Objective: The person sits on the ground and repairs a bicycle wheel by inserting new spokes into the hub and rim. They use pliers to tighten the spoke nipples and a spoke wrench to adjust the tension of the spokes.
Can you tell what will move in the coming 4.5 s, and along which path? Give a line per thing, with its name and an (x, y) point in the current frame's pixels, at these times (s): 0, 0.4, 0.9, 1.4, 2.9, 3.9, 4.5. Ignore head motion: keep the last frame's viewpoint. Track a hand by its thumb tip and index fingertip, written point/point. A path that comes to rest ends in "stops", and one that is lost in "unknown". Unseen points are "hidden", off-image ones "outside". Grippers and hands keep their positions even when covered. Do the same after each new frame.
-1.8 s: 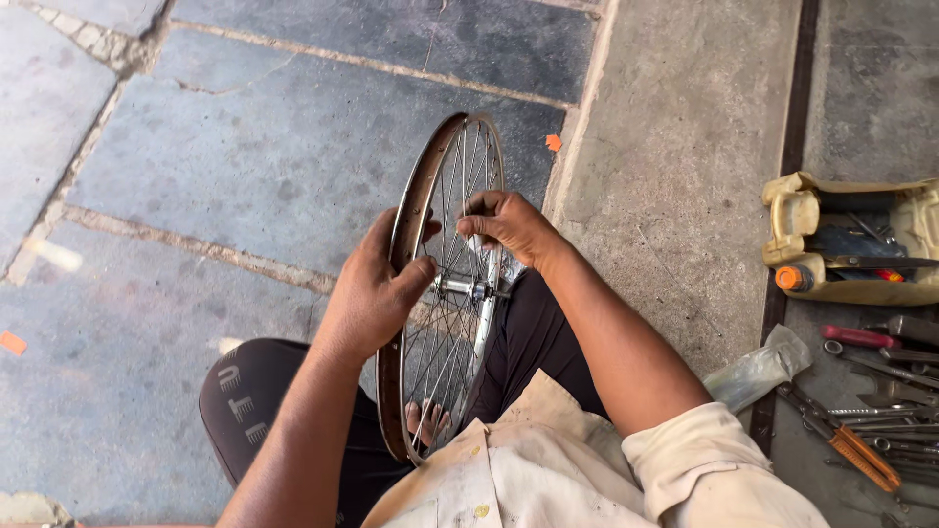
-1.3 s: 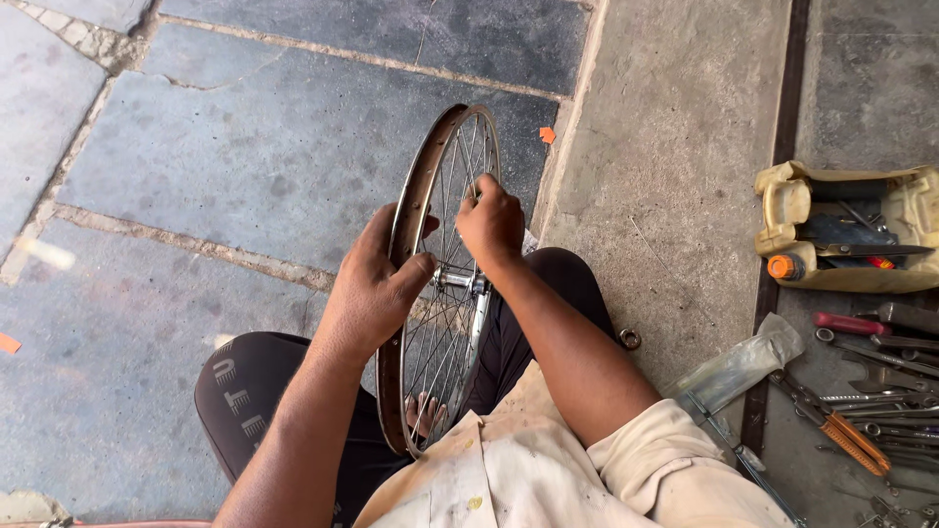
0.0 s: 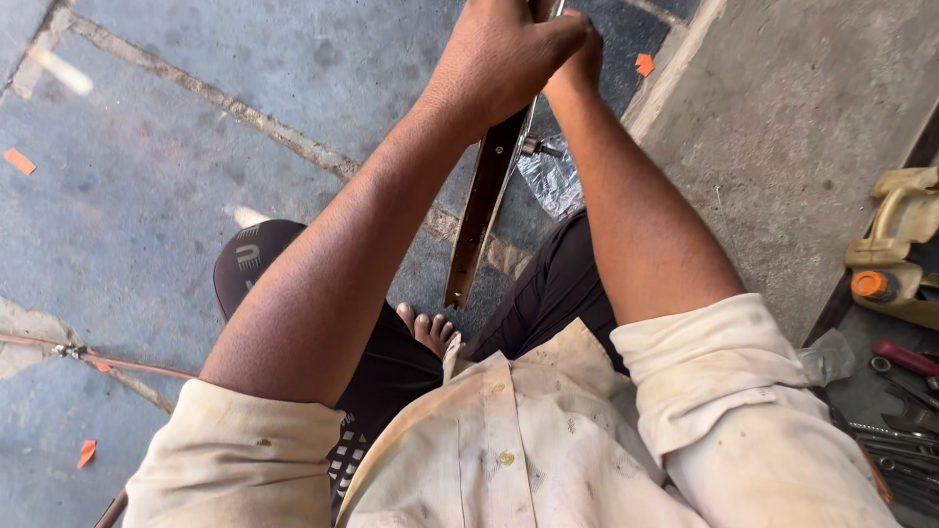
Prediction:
rusty spoked bicycle wheel: (499, 150) (505, 169) (492, 127) (481, 166) (511, 143) (571, 120) (541, 147)
small metal spoke nipple: hidden hidden hidden hidden hidden (734, 168) (572, 81)
left hand: (575, 35)/(547, 23) (562, 51)/(537, 34) (492, 69)/(458, 24) (455, 130)/(473, 78) (497, 101)/(520, 82) (567, 109)/(584, 69) (561, 129)/(573, 92)
right hand: (549, 18)/(548, 31) (544, 11)/(544, 27) (502, 78)/(507, 70) (501, 126)/(500, 137) (715, 219)/(719, 210) (724, 173)/(732, 163) (578, 67)/(591, 55)

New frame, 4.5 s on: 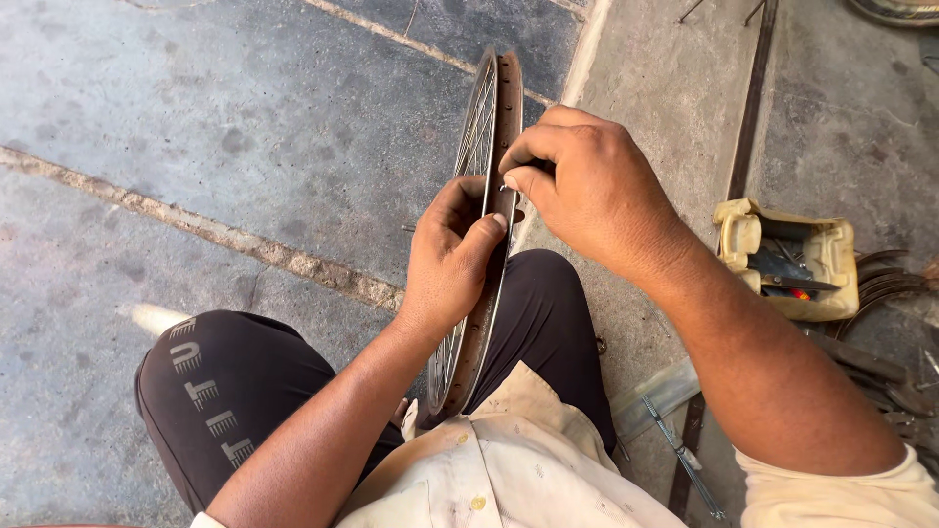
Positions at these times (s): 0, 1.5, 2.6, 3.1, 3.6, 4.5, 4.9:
rusty spoked bicycle wheel: (481, 235) (471, 266) (473, 250) (482, 247) (479, 252) stops
left hand: (497, 221)/(501, 191) (498, 226)/(504, 200) (503, 235)/(509, 212) (497, 242)/(502, 215) stops
right hand: (509, 175)/(517, 166) (502, 209)/(519, 186) (506, 220)/(505, 192) (501, 221)/(509, 194) (500, 222)/(508, 197) (494, 226)/(502, 198) (492, 225)/(504, 199)

